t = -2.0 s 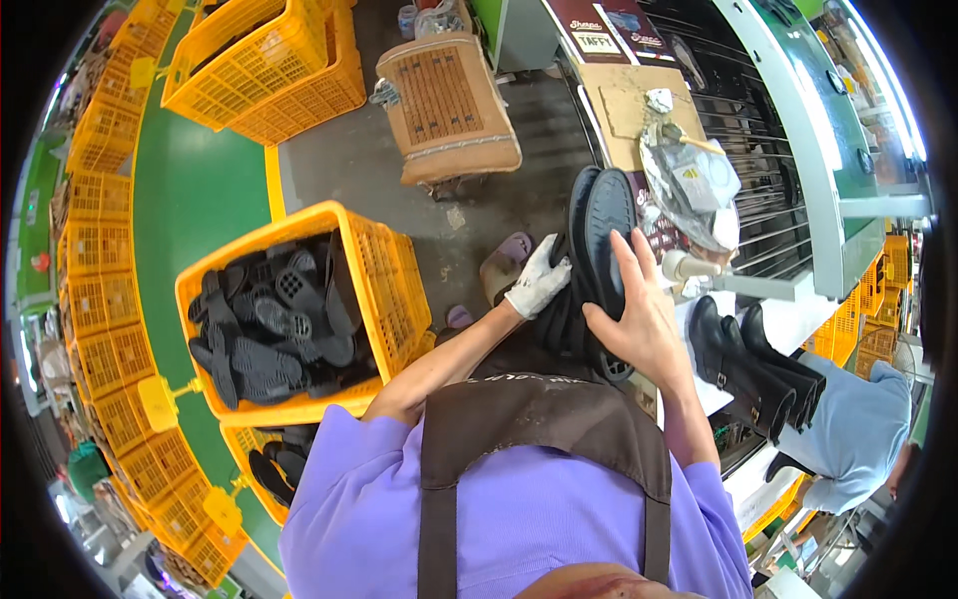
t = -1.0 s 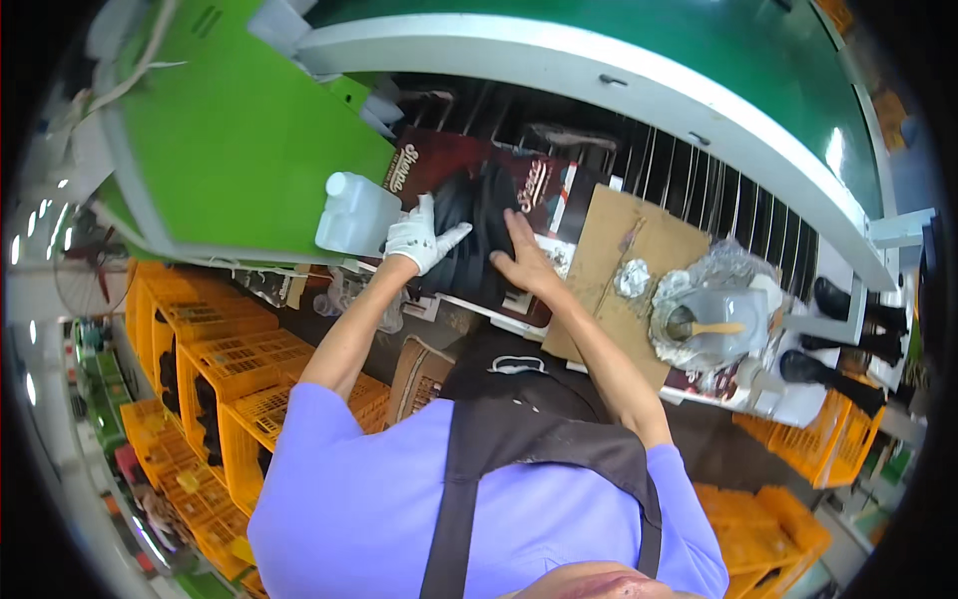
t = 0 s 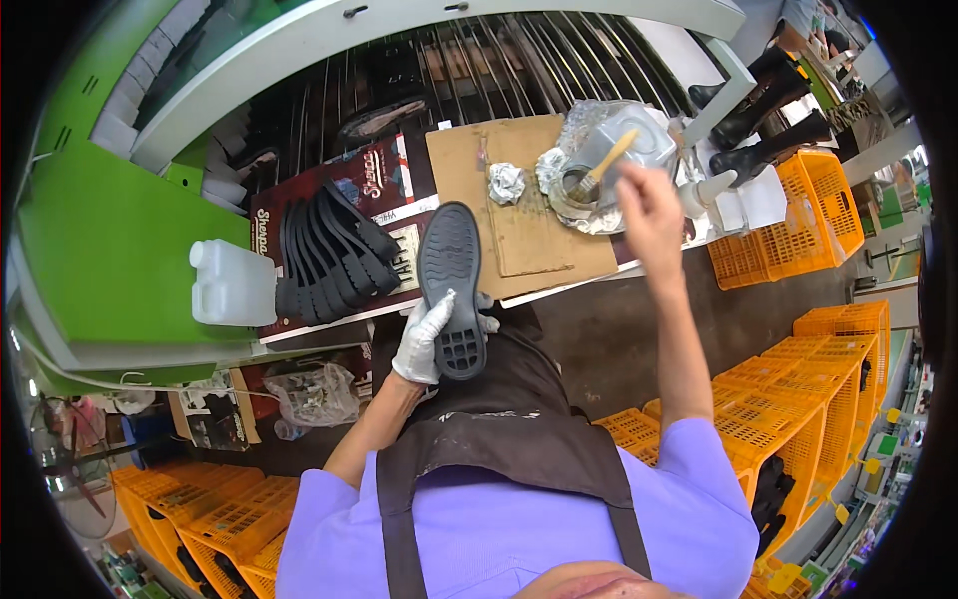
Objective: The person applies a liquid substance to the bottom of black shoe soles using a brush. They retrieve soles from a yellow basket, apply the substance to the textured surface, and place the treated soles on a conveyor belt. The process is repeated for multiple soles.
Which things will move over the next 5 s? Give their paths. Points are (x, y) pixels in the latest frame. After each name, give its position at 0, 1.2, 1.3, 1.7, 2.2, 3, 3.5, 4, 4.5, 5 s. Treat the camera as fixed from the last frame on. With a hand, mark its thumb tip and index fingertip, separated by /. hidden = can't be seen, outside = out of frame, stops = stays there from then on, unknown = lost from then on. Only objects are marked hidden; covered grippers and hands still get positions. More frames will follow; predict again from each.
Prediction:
black shoe sole: (452, 289) (485, 243) (482, 241) (477, 236) (471, 243) (448, 202) (437, 209) (445, 220) stops
wooden-handled brush: (605, 162) (599, 178) (605, 165) (608, 199) (621, 197) (635, 211) (532, 213) (514, 216) (497, 228) (478, 242)
left hand: (449, 295)/(470, 285) (451, 243)/(501, 247) (450, 245)/(498, 245) (469, 263)/(497, 238) (472, 278)/(493, 233) (482, 228)/(494, 201) (498, 226)/(485, 184) (498, 241)/(492, 195) (502, 242)/(489, 191) (503, 252)/(485, 195)
right hand: (620, 185)/(622, 168) (586, 174)/(595, 179) (590, 164)/(600, 173) (590, 197)/(600, 197) (610, 186)/(619, 202) (636, 208)/(634, 204) (528, 237)/(543, 211) (502, 236)/(521, 211) (485, 247)/(503, 225) (464, 261)/(482, 237)

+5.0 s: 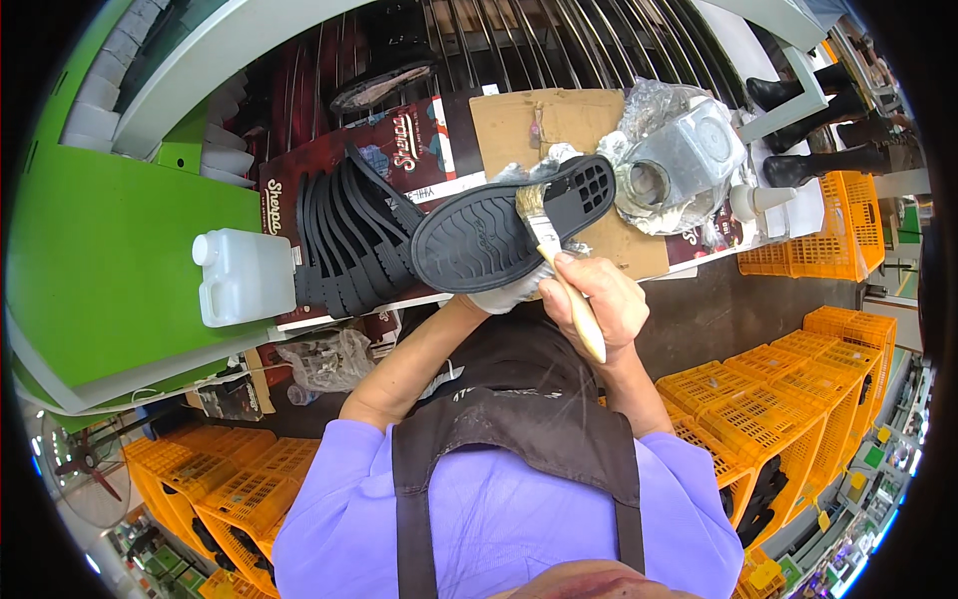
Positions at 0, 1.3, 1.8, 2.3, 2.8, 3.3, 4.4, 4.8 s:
black shoe sole: (509, 226) (504, 224) (507, 228) (513, 229) (528, 235) (538, 244) (531, 280) (524, 279)
wooden-handled brush: (560, 267) (613, 259) (582, 263) (559, 271) (543, 277) (542, 280) (573, 244) (575, 235)
left hand: (569, 261)/(556, 194) (566, 254)/(562, 195) (558, 260)/(554, 203) (547, 273)/(535, 208) (560, 273)/(556, 234) (543, 275)/(556, 269) (527, 341)/(553, 306) (516, 307)/(545, 288)
right hand: (535, 279)/(562, 258) (600, 264)/(615, 248) (565, 269)/(580, 251) (545, 275)/(556, 258) (529, 280)/(541, 263) (526, 290)/(537, 268) (558, 248)/(564, 229) (561, 234)/(564, 217)

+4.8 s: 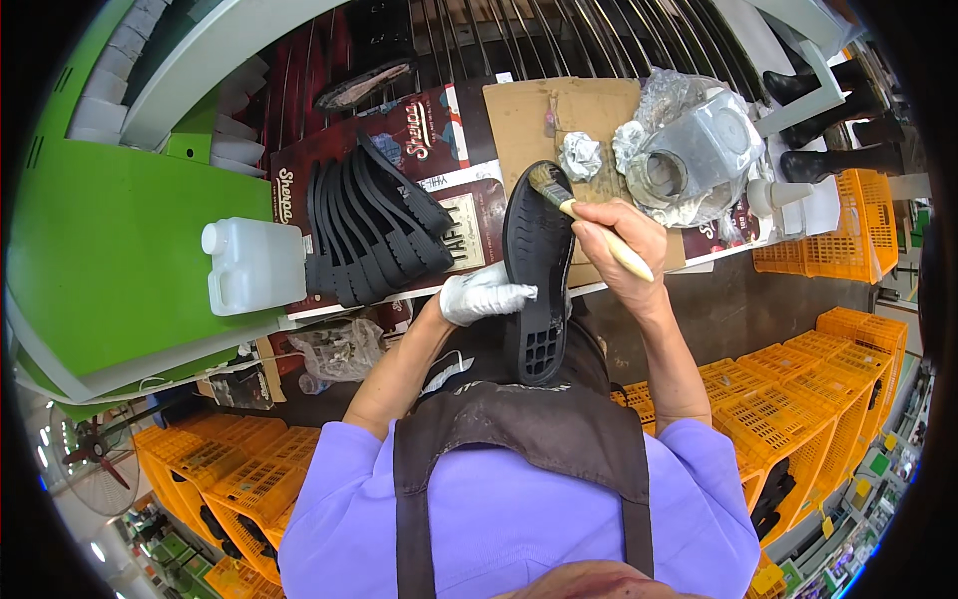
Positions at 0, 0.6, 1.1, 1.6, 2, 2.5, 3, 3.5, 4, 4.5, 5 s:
black shoe sole: (537, 270) (520, 264) (509, 258) (503, 251) (500, 233) (495, 227) (504, 240) (514, 273) (528, 277) (540, 289) (532, 296)
wooden-handled brush: (590, 225) (583, 230) (564, 248) (547, 266) (537, 279) (532, 299) (541, 315) (535, 316) (535, 302) (536, 293) (559, 286)
left hand: (528, 298)/(559, 279) (482, 254)/(543, 270) (456, 232)/(521, 237) (448, 217)/(522, 221) (443, 200)/(517, 196) (450, 195)/(511, 198) (470, 196)/(515, 199) (508, 248)/(541, 240) (515, 247)/(543, 265) (525, 263)/(550, 279) (520, 265)/(546, 284)
right hand: (576, 223)/(579, 206) (568, 233)/(572, 213) (548, 255)/(552, 235) (532, 281)/(531, 255) (524, 293)/(523, 269) (522, 318)/(520, 292) (530, 336)/(527, 309) (539, 349)/(523, 317) (554, 327)/(525, 311) (563, 311)/(535, 307) (586, 305)/(557, 307)

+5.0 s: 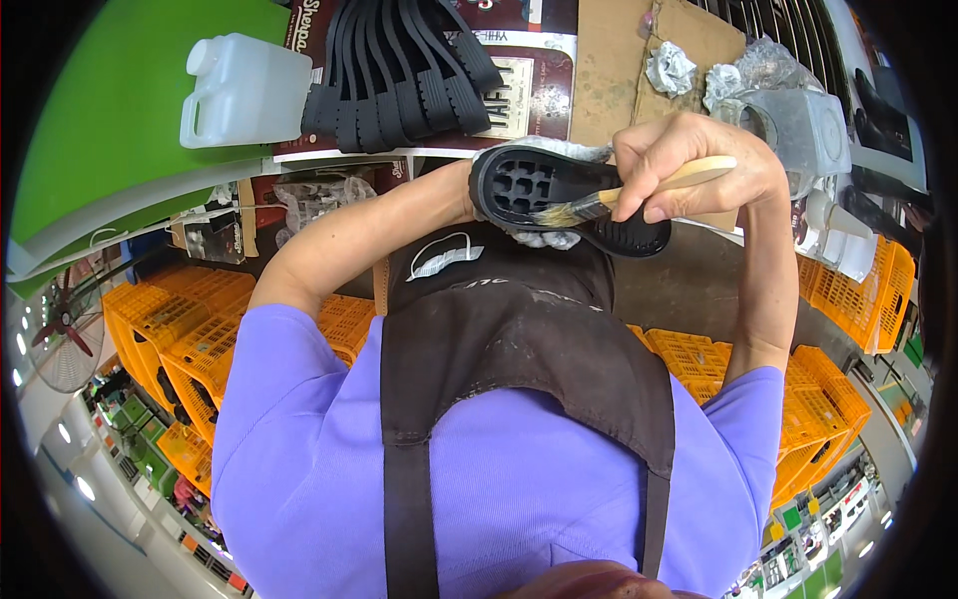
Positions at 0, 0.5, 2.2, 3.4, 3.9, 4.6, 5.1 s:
black shoe sole: (572, 195) (572, 151) (591, 143) (563, 122) (563, 131) (566, 139) (559, 130)
wooden-handled brush: (632, 192) (722, 185) (684, 155) (614, 218) (597, 212) (672, 142) (596, 216)
left hand: (570, 156)/(591, 188) (553, 84)/(615, 150) (577, 159)/(589, 135) (505, 76)/(579, 106) (508, 77)/(578, 110) (525, 97)/(582, 131) (506, 69)/(580, 105)
right hand: (656, 227)/(622, 216) (727, 208)/(705, 182) (661, 134)/(658, 139) (610, 226)/(599, 196) (600, 246)/(576, 222) (652, 129)/(648, 124) (590, 238)/(573, 215)

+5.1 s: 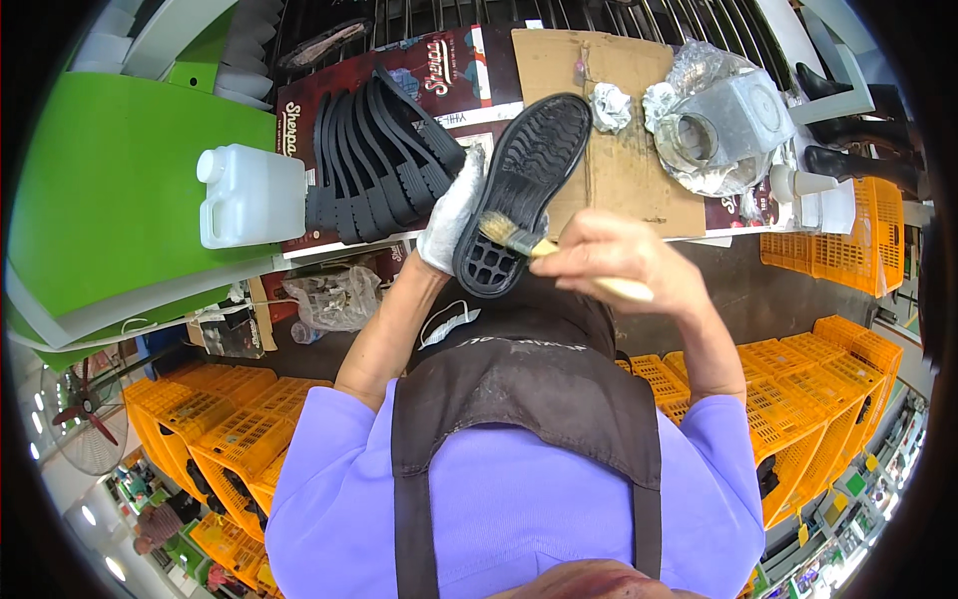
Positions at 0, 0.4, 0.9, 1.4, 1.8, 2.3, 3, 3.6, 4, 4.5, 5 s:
black shoe sole: (522, 192) (523, 186) (527, 184) (513, 183) (521, 199) (510, 189) (512, 171) (500, 157) (505, 159) (504, 181) hidden
wooden-handled brush: (563, 258) (567, 237) (586, 170) (557, 220) (596, 170) (597, 147) (566, 161) (572, 224) (569, 250) (701, 194) (688, 203)
left hand: (466, 149)/(535, 165) (476, 147)/(538, 165) (490, 162)/(533, 166) (467, 148)/(530, 155) (472, 151)/(548, 184) (462, 159)/(524, 171) (473, 162)/(515, 165) (454, 156)/(492, 145) (452, 134)/(513, 132) (444, 183)/(512, 173) unknown
right hand: (564, 278)/(542, 262) (563, 258)/(550, 236) (578, 162)/(570, 177) (564, 246)/(540, 225) (595, 187)/(579, 167) (581, 136)/(575, 142) (550, 153)/(547, 171) (552, 222)/(551, 210) (559, 267)/(547, 251) (723, 196)/(704, 185) (706, 204)/(689, 191)

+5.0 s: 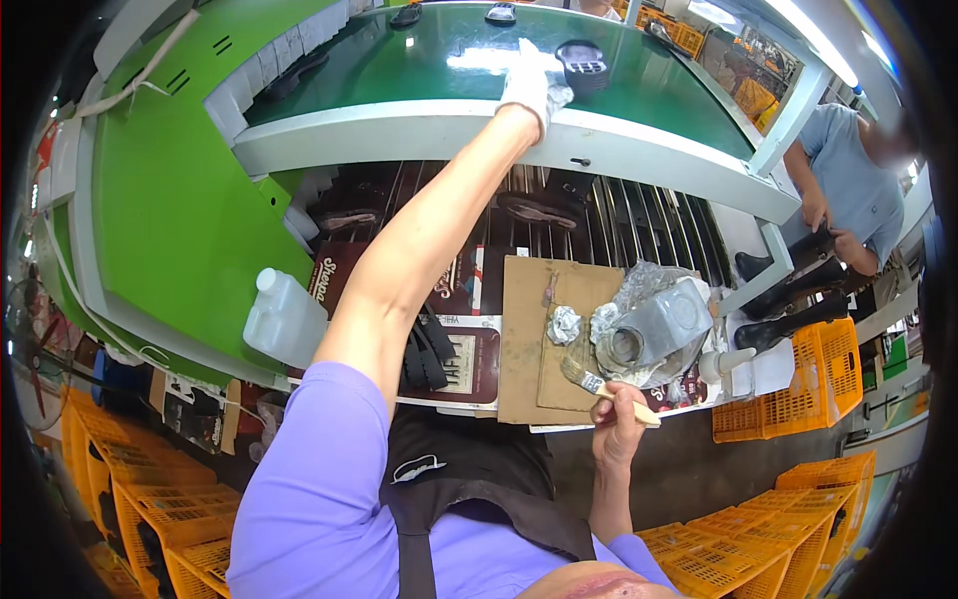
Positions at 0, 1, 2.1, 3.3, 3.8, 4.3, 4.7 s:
stack of black shoe soles: (425, 352) (391, 318) (385, 329) (384, 335) (377, 318) (399, 304) (417, 294)
wooden-handled brush: (611, 394) (499, 356) (451, 321) (472, 330) stops
left hand: (527, 44)/(555, 57) (425, 313)/(420, 298) (421, 314)/(418, 306) (422, 309)/(419, 302) (426, 311)/(416, 297) (321, 353)/(349, 348) (273, 438)/(291, 400)
right hand: (624, 393)/(613, 385) (480, 355)/(477, 337) (436, 329)/(441, 320) (452, 338)/(461, 334) (456, 347)/(467, 342) (460, 349)/(470, 343) (451, 346)/(462, 341)

